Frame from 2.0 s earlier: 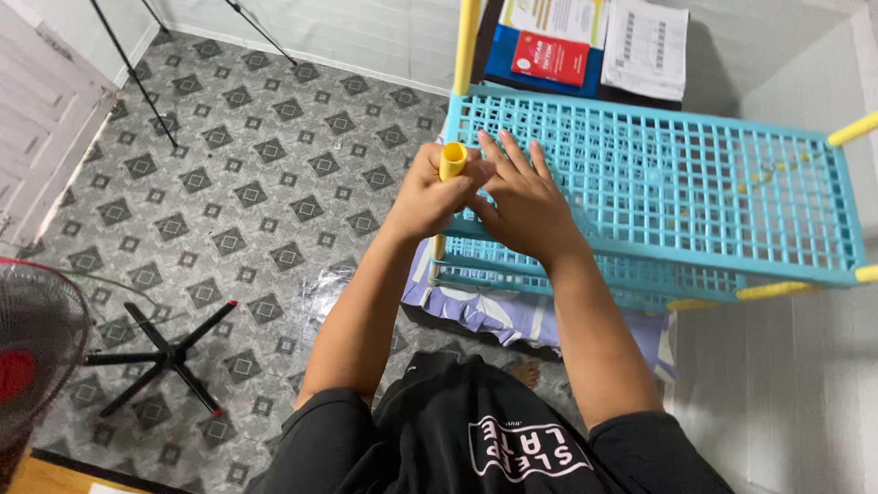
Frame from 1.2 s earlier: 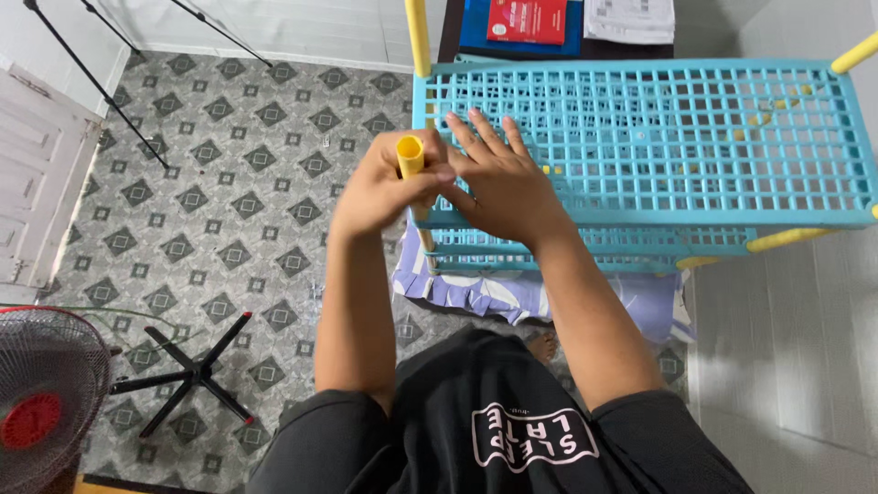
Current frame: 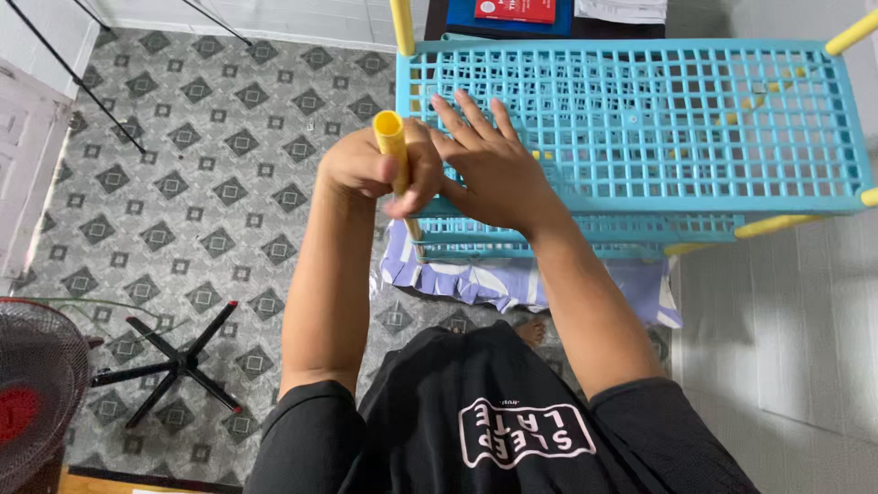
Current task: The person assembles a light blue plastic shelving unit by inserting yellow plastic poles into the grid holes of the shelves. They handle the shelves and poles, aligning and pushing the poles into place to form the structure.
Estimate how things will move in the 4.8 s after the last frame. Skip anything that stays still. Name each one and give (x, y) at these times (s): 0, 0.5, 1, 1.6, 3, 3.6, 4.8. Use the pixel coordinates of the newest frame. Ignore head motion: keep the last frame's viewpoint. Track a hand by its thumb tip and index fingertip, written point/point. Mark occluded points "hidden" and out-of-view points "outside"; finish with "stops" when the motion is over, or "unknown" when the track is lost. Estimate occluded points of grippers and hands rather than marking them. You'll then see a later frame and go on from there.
yellow plastic pole: (395, 155) (390, 153) (385, 177) (378, 161) (386, 180) (376, 168) (377, 181)
light blue plastic shelving unit: (630, 132) (628, 138) (629, 145) (627, 146) (628, 146) (615, 148) (612, 154)
left hand: (381, 171)/(397, 206) (432, 126)/(417, 170) (412, 188)/(417, 198) (401, 124)/(407, 164) (400, 189)/(404, 165) (418, 175)/(373, 163) (391, 184)/(390, 153)

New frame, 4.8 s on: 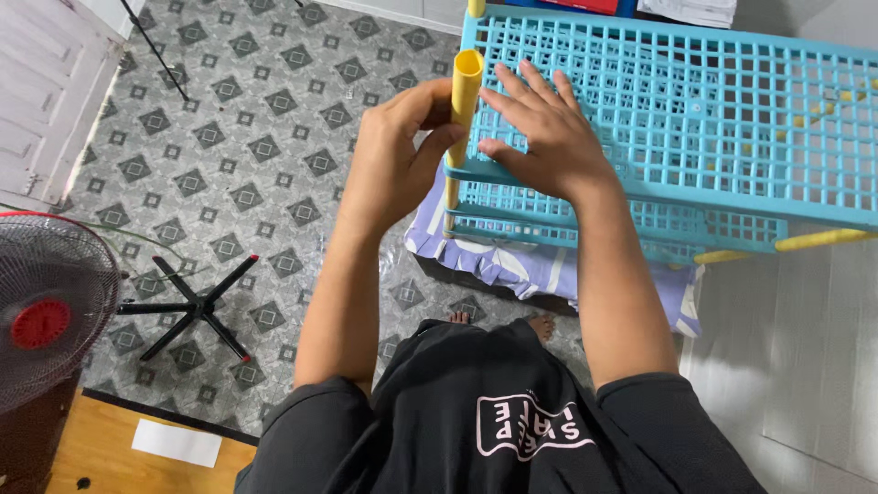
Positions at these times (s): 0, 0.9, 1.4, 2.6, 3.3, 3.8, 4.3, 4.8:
yellow plastic pole: (462, 107) (427, 43) (395, 170) (492, 139) (439, 74) hidden hidden hidden
yellow plastic pole: (477, 7) (477, 7) (477, 7) (477, 7) (477, 7) outside outside outside
light blue plastic shelving unit: (691, 121) (702, 105) (662, 82) (589, 82) (633, 83) (675, 146) (691, 153) (652, 145)
left hand: (459, 125)/(465, 91) (461, 100)/(429, 71) (396, 177)/(410, 161) (467, 138)/(466, 122) (421, 37)/(431, 15) outside (488, 96)/(481, 51) (488, 97)/(479, 48)
right hand: (481, 145)/(483, 86) (481, 141)/(482, 83) (481, 134)/(483, 78) (533, 124)/(544, 96) (486, 152)/(486, 97) (462, 77)/(482, 54) outside outside

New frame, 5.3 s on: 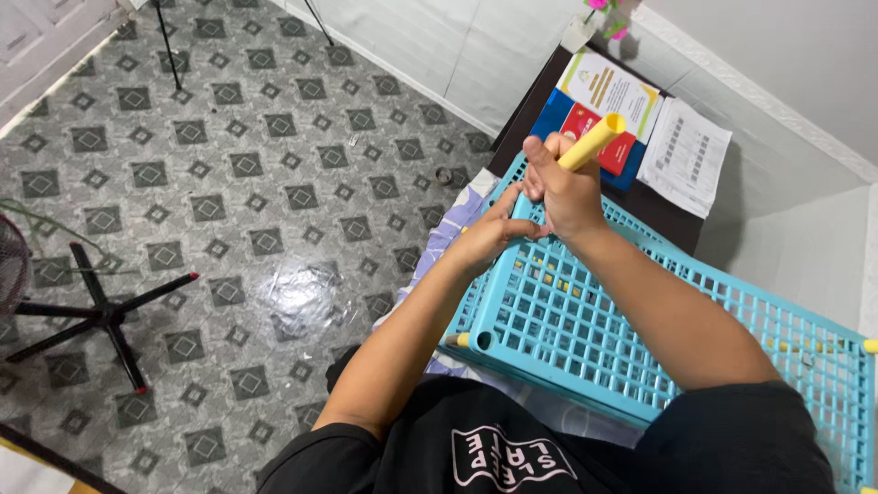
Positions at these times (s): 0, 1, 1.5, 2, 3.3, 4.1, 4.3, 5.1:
light blue plastic shelving unit: (672, 327) (681, 347) stops
right hand: (535, 136)/(549, 169) (556, 118)/(569, 165) (531, 133)/(542, 167) (529, 179)/(559, 190) (562, 113)/(559, 156) (558, 127)/(563, 158) (558, 160)/(589, 171) (540, 157)/(569, 166)

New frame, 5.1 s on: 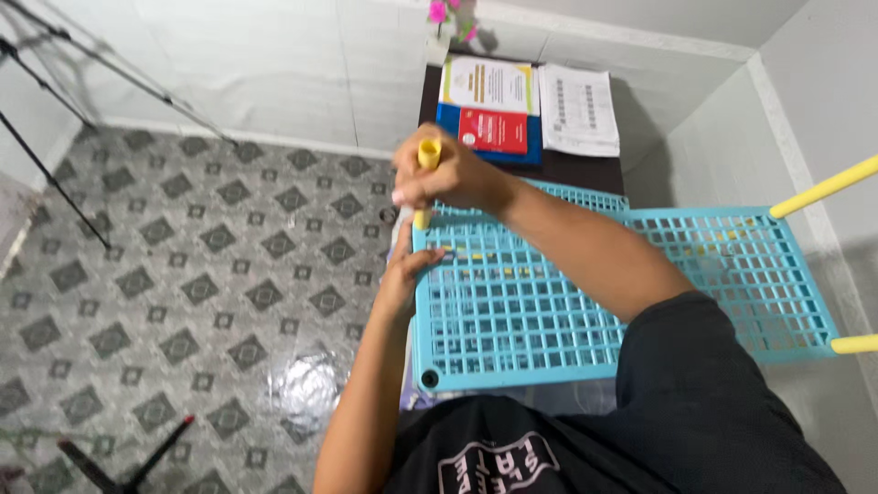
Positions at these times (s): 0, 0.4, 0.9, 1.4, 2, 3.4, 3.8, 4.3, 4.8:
light blue plastic shelving unit: (617, 294) (644, 280) (658, 287) (664, 284) (631, 289) (619, 295) (627, 278) stops
left hand: (437, 255)/(428, 209) (436, 254)/(426, 209) (412, 200)/(411, 158) (431, 179)/(429, 156) (441, 178)/(431, 141) (476, 280)/(423, 224) (476, 274)/(425, 224) stops
right hand: (398, 200)/(428, 196) (414, 185)/(413, 174) (405, 209)/(402, 214) (409, 205)/(401, 185) (412, 194)/(423, 188) (409, 215)/(446, 210) (408, 133)/(447, 170) (437, 126)/(442, 144) (417, 129)/(456, 151)

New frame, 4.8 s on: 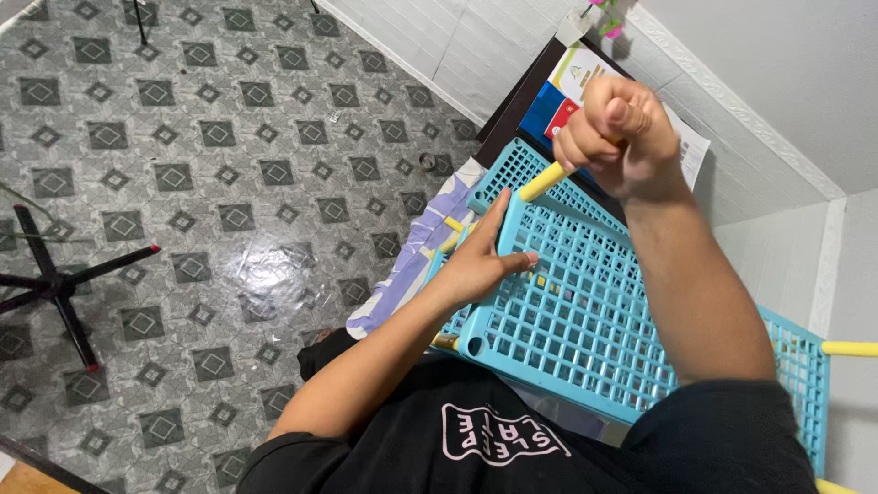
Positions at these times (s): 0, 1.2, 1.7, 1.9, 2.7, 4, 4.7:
yellow plastic pole: (569, 163) (590, 159) (594, 154) (592, 153) (599, 165) (608, 159) (579, 119)
light blue plastic shelving unit: (665, 340) (660, 333) (663, 331) (652, 327) (656, 327) (667, 345) (688, 308)
left hand: (536, 262)/(507, 190) (542, 260)/(512, 188) (542, 261)/(511, 189) (542, 262)/(511, 189) (542, 263)/(511, 190) (539, 272)/(509, 202) (510, 158)/(520, 135)
right hand: (620, 98)/(621, 141) (580, 179)/(576, 172) (591, 116)/(581, 168) (589, 147)/(600, 172) (603, 129)/(595, 162) (576, 164)/(591, 197) (555, 183)/(561, 104)

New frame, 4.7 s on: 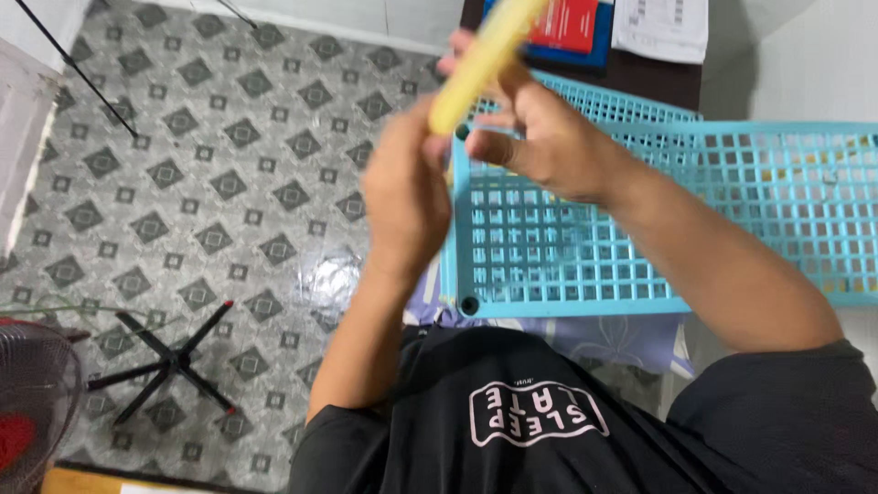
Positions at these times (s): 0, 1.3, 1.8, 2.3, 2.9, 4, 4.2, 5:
yellow plastic pole: (484, 58) (467, 178) hidden hidden hidden hidden hidden hidden
light blue plastic shelving unit: (693, 220) (626, 236) (668, 222) (627, 224) stops
left hand: (437, 135)/(436, 105) (430, 167)/(430, 167) (340, 220)/(339, 214) (687, 493)/(710, 491) outside (873, 396)/(841, 384) outside outside
right hand: (481, 155)/(459, 48) (527, 223)/(551, 162) (658, 287)/(667, 271) (698, 379)/(694, 378) (677, 394)/(680, 401) (697, 321)/(702, 326) (699, 308)/(706, 311) (737, 289)/(734, 293)

